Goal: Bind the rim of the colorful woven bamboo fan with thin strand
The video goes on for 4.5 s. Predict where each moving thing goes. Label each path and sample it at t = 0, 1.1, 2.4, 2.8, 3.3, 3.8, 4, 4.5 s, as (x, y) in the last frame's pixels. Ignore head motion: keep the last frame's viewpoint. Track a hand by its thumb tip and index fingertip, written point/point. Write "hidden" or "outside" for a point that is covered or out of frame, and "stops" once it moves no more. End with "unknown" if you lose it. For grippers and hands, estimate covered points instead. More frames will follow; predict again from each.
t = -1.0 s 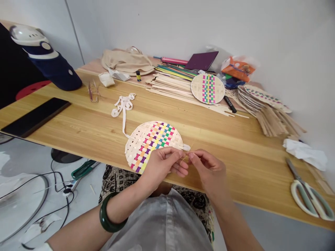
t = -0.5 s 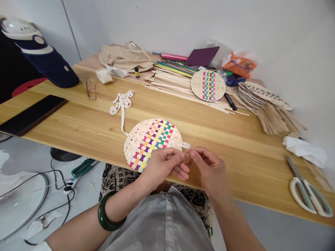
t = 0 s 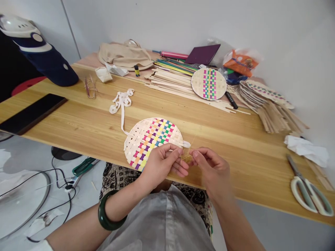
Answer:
thin tan strand: (186, 153) (187, 154) (210, 148) (235, 136) (231, 139) (187, 121) (217, 133) (210, 132)
left hand: (185, 149)/(182, 156) (188, 153)/(190, 151) (190, 152)/(191, 156) (178, 128)/(179, 131) (161, 122)/(161, 126) (134, 104)/(134, 112) (139, 102)/(144, 100) (189, 110)/(194, 109)
right hand: (193, 151)/(191, 155) (187, 155)/(186, 164) (245, 144)/(245, 144) (334, 154)/outside (325, 164)/outside (241, 132)/(242, 135) (225, 130)/(226, 131) (217, 132)/(218, 135)

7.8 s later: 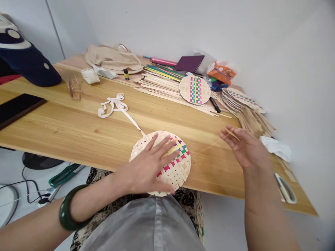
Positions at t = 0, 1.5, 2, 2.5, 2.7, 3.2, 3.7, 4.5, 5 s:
colorful woven bamboo fan: (162, 160) (138, 132) (135, 133) stops
thin tan strand: (214, 145) (240, 95) (196, 128) (194, 135) (197, 136) (194, 144) (197, 145) (234, 148) (232, 126)
left hand: (172, 189)/(179, 154) (141, 146)/(150, 133) (196, 127)/(199, 138) (192, 137)/(190, 144) (192, 139)/(190, 146) (194, 142)/(192, 149) (195, 142)/(196, 148) (185, 161)/(182, 172) (171, 116)/(175, 117)
right hand: (233, 130)/(235, 132) (249, 89)/(243, 93) (199, 128)/(199, 131) (202, 134)/(197, 134) (208, 137)/(201, 132) (200, 145)/(197, 143) (201, 143)/(201, 152) outside (275, 128)/(277, 131)

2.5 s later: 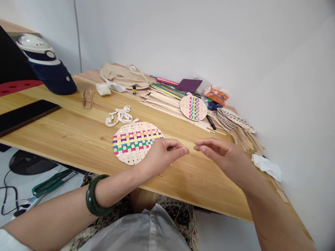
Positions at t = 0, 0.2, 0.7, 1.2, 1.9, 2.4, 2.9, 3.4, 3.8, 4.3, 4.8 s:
thin tan strand: (192, 149) (194, 150) (192, 156) (194, 157) (227, 162) (225, 142) (200, 157) (192, 155) (190, 159) (190, 161) (189, 163)
left hand: (190, 150)/(188, 156) (191, 151)/(188, 158) (192, 155)/(190, 161) (192, 154)/(193, 160) (183, 172)/(179, 183) (171, 130)/(175, 130) (200, 156)/(205, 156) (191, 157)/(193, 162) (188, 157)/(188, 160) (188, 160)/(188, 162) (186, 160)/(185, 163)
right hand: (199, 148)/(195, 147) (204, 151)/(198, 146) (197, 157)/(195, 156) (198, 156)/(198, 164) (313, 148)/(334, 149) (260, 147)/(262, 150) (200, 156)/(197, 161) (195, 156)/(191, 155) (192, 160)/(191, 167) (193, 162)/(196, 168) (192, 166)/(196, 171)

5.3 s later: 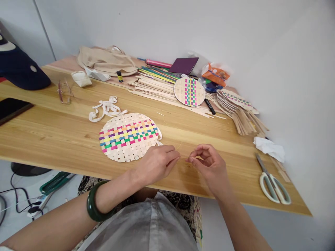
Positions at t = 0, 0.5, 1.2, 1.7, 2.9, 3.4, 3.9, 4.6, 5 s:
thin tan strand: (184, 158) (184, 156) (185, 157) (183, 160) (183, 163) (183, 163) (184, 163) (187, 159) (215, 142)
left hand: (178, 157)/(179, 160) (176, 157)/(178, 159) (184, 164)/(184, 167) (181, 160)/(181, 163) (181, 162)/(179, 163) (181, 163)/(180, 163) (178, 164)/(179, 166) (175, 160)/(175, 163) (163, 123)/(162, 129)
right hand: (190, 157)/(196, 153) (192, 158)/(189, 158) (188, 157)/(184, 157) (187, 162)/(182, 165) (187, 164)/(190, 169) (187, 165)/(190, 170) (191, 165)/(195, 171) (202, 157)/(206, 156) unknown

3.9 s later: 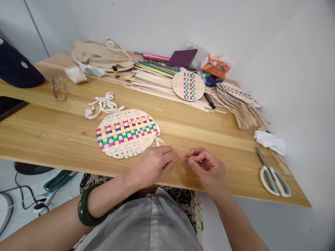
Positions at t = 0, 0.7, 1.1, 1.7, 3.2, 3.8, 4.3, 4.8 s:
colorful woven bamboo fan: (127, 133) (127, 133) (127, 133) (127, 133) (127, 133) (125, 130) (127, 132) (118, 126)
thin tan strand: (183, 158) (186, 154) (214, 136) (204, 140) (164, 154) (184, 144) (203, 133) hidden
left hand: (177, 159)/(178, 161) (173, 155)/(174, 158) (160, 118)/(160, 124) (149, 130)/(149, 132) (156, 155)/(154, 161) (152, 152)/(154, 136) (140, 153)/(140, 147) (123, 150)/(132, 144)
right hand: (190, 160)/(194, 166) (201, 152)/(205, 151) unknown

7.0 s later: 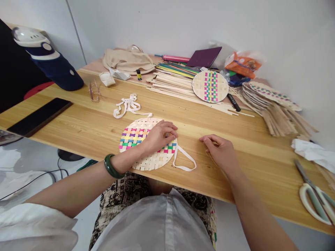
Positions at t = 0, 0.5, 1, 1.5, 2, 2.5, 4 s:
colorful woven bamboo fan: (146, 142) (146, 142) (147, 140) (140, 132) (173, 137) (184, 138) (201, 110)
left hand: (176, 136)/(177, 139) (170, 135)/(178, 135) (165, 176)/(169, 147) (147, 153)/(162, 142) (152, 100)/(157, 92) (170, 109)/(172, 104) (181, 140)/(182, 143)
right hand: (204, 138)/(201, 141) (205, 138)/(200, 141) (208, 136)/(204, 138) (211, 134)/(207, 137) (225, 116)/(214, 120) (213, 120)/(208, 126) (237, 105)/(231, 105)

